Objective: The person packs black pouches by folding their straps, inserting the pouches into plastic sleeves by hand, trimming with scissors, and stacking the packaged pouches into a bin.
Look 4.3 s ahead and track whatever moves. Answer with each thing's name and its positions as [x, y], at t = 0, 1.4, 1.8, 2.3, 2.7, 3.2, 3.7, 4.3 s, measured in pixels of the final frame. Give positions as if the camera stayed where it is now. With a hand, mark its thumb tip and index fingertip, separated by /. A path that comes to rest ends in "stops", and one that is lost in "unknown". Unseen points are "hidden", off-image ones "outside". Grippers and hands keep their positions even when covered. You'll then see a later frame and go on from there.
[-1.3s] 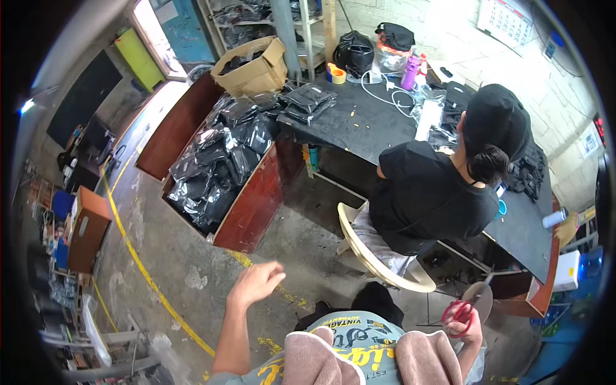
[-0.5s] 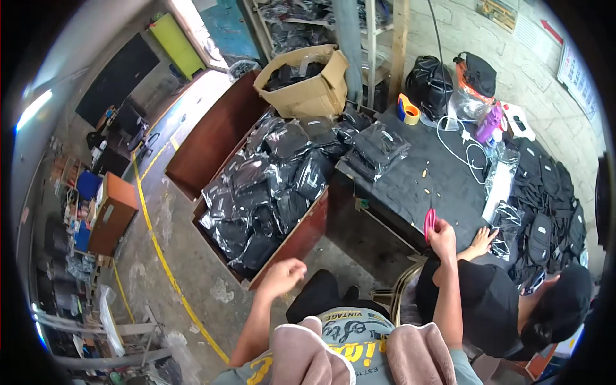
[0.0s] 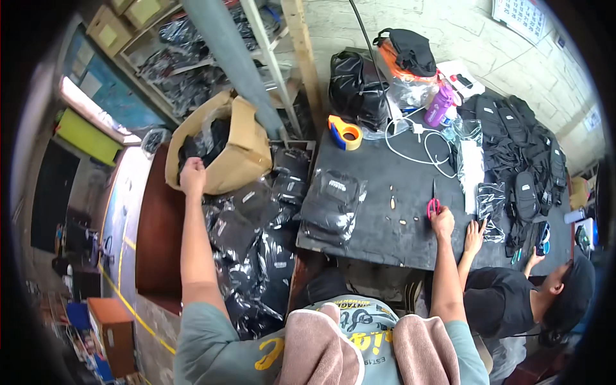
pink-handled scissors: [434, 201] [440, 187] stops
long black fabric strip: [195, 151] [335, 146] [385, 187] [370, 215] [385, 224] [394, 217] [399, 220] [332, 234]
black pouch in plastic sleeve: [334, 198] [334, 198] [334, 198] [334, 198] [383, 173] [402, 165] [395, 170] [394, 224]
black pouch in plastic sleeve: [327, 229] [327, 229] [345, 221] [367, 210] [384, 202] [391, 196] stops
left hand: [200, 162]/[198, 159] [143, 114]/[138, 113] [363, 202]/[371, 155] [310, 195]/[301, 199] [378, 194]/[358, 183] [349, 196]/[346, 173] [387, 229]/[387, 232] [382, 218]/[379, 217]
right hand: [432, 212]/[440, 208] [462, 191]/[459, 187] [384, 202]/[381, 198] [422, 243]/[420, 239] [410, 257]/[410, 257] [412, 235]/[410, 231] [405, 175]/[404, 189] [406, 249]/[410, 251]

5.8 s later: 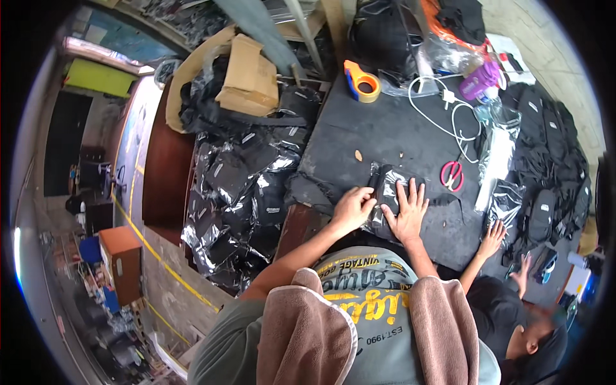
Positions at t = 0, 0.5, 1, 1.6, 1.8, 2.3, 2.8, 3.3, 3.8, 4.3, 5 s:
black pouch in plastic sleeve: [229, 176] [229, 176] [227, 173] [378, 203] [400, 207] [390, 196] [389, 193] [388, 193] [392, 199] [397, 199] [397, 199]
black pouch in plastic sleeve: hidden hidden hidden hidden hidden hidden hidden hidden hidden [200, 235] [205, 222]
left hand: [371, 200]/[370, 193] [216, 188]/[209, 197] [233, 181]/[225, 190] [364, 221]/[367, 195] [386, 203]/[376, 177] [380, 191]/[361, 174] [374, 190]/[362, 178] [375, 193]/[362, 177] [376, 195]/[367, 179] [240, 205]/[226, 194] [206, 231]/[199, 222]
right hand: [383, 206]/[400, 182] [374, 199]/[394, 175] [389, 204]/[411, 181] [401, 198]/[418, 185] [415, 201]/[435, 192] [388, 196]/[418, 182] [376, 202]/[393, 183] [375, 203]/[394, 184] [410, 205]/[423, 206] [457, 202]/[457, 203] [404, 201]/[409, 190]

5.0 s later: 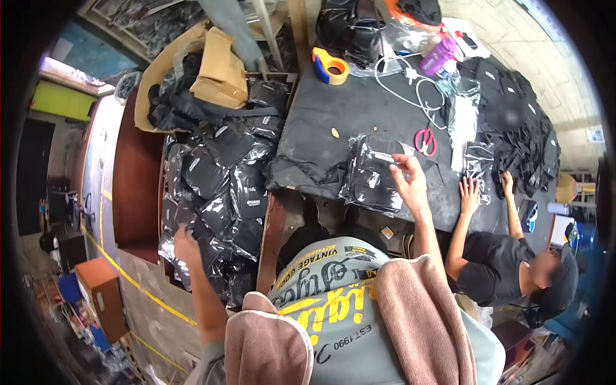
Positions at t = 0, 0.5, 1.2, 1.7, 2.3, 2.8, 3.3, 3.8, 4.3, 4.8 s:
black pouch in plastic sleeve: [188, 221] [321, 185] [381, 175] [373, 175] [373, 175] [373, 175] hidden hidden hidden hidden
black pouch in plastic sleeve: hidden hidden [243, 143] [243, 143] [209, 178] [199, 160] [389, 169] [385, 181] [384, 173] [384, 167]
left hand: [189, 231]/[181, 222] [272, 183]/[298, 184] [372, 167]/[357, 148] [274, 162]/[259, 146] [212, 207]/[197, 212] [173, 192]/[160, 179] [360, 191]/[360, 177] [382, 153]/[362, 134] [375, 157]/[353, 142] [372, 160]/[352, 145]
right hand: [393, 167]/[395, 157] [342, 187]/[353, 142] [406, 169]/[419, 165] [372, 165]/[389, 146] [367, 163]/[385, 143] [364, 158]/[386, 138] [422, 192]/[419, 179] [402, 155]/[413, 161] [391, 160]/[407, 164] [385, 162]/[403, 165]

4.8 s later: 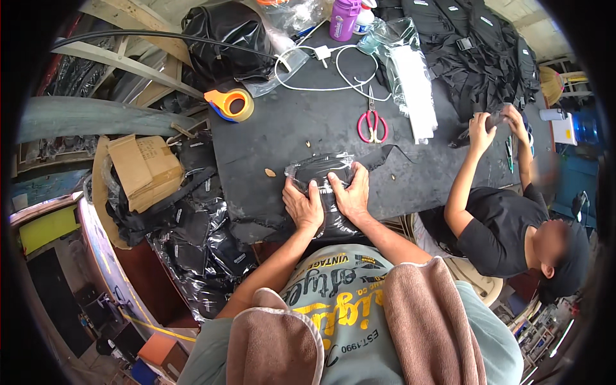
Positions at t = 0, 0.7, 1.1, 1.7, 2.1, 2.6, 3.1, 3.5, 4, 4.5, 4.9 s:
long black fabric strip: [263, 228] [263, 228] [363, 190] [330, 225] [318, 217] [315, 203] [314, 223] [315, 219] [310, 214] [309, 215] [302, 215]
black pouch in plastic sleeve: [326, 193] [323, 217] stops
left hand: [315, 182]/[289, 174] [291, 174]/[278, 169] [275, 205]/[273, 203] [328, 190]/[322, 186] [317, 214]/[315, 205] [318, 210]/[316, 207] [311, 194]/[314, 205] [305, 198]/[311, 203] [269, 185]/[266, 181] [309, 206]/[313, 209] [303, 206]/[305, 208]
right hand: [330, 177]/[353, 164] [362, 156]/[370, 145] [392, 173]/[396, 171] [333, 221]/[340, 217] [324, 196]/[325, 199] [304, 184]/[307, 157] [321, 222]/[320, 205] [322, 223]/[326, 222] [333, 202]/[345, 213] [299, 194]/[306, 204] [316, 211]/[306, 206]

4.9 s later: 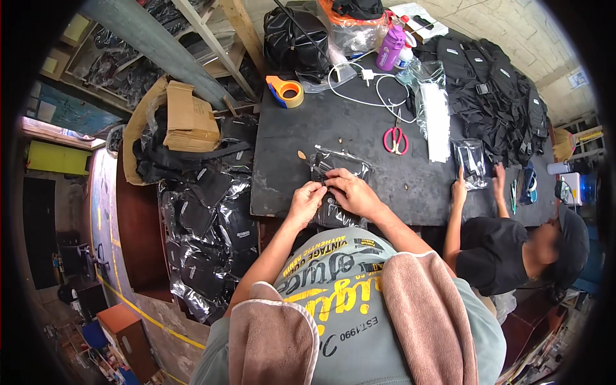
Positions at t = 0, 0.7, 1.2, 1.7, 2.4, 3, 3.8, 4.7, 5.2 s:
pink-handled scissors: [396, 135] [396, 135] [396, 135] [395, 135] [373, 205] [392, 186] [402, 181] [390, 159] [390, 159]
long black fabric strip: [325, 185] [335, 185] [342, 191] [338, 194] [339, 193] [335, 193] [234, 214] hidden hidden
long black fabric strip: hidden hidden hidden hidden hidden hidden hidden [322, 188] [332, 174]
black pouch in plastic sleeve: [340, 189] [340, 189] [340, 189] [340, 189] [340, 189] [339, 192] [224, 218] hidden hidden
left hand: [324, 187]/[325, 191] [334, 186]/[336, 184] [337, 191]/[335, 190] [325, 196]/[321, 191] [326, 191]/[323, 186] [317, 185]/[305, 184] [224, 232]/[233, 225] [310, 199]/[304, 198] [253, 169]/[247, 155]
right hand: [336, 191]/[329, 184] [340, 186]/[340, 180] [348, 196]/[354, 195] [392, 136]/[404, 137] [374, 216]/[386, 196] [392, 193]/[401, 188] [404, 186]/[412, 182] [359, 174]/[360, 173] [407, 177]/[417, 174]

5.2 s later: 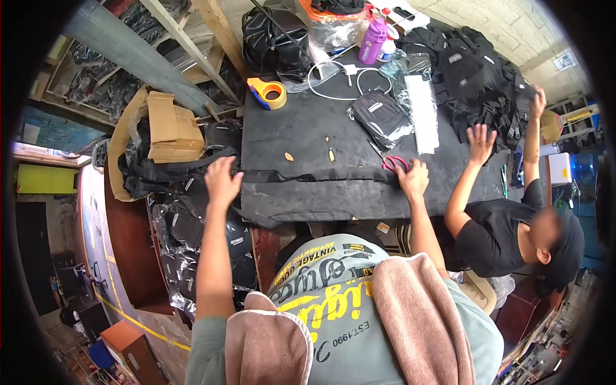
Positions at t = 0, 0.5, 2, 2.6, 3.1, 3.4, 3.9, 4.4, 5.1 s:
long black fabric strip: [322, 175] [238, 190] stops
black pouch in plastic sleeve: [382, 117] [373, 119] [323, 171] [323, 171] hidden hidden hidden hidden hidden
black pouch in plastic sleeve: hidden hidden [202, 285] [250, 208] [317, 165] [331, 169] [340, 161] [340, 161] hidden
black pouch in plastic sleeve: hidden hidden [182, 224] [182, 224] [186, 214] [194, 200] [183, 224] [286, 173] [326, 169]
left hand: [240, 174]/[233, 160] [313, 215]/[313, 187] [215, 294]/[210, 307] [195, 274]/[190, 267] [190, 220]/[179, 221] [184, 218]/[167, 235] [179, 239]/[175, 241] [269, 174]/[270, 163] [256, 175]/[245, 171]
right hand: [398, 169]/[408, 165] [380, 125]/[405, 116] [364, 132]/[367, 125] [265, 229]/[247, 207] [340, 142]/[344, 121] [340, 165]/[362, 154] [345, 163]/[358, 146] [307, 163]/[319, 138] [307, 169]/[318, 141]

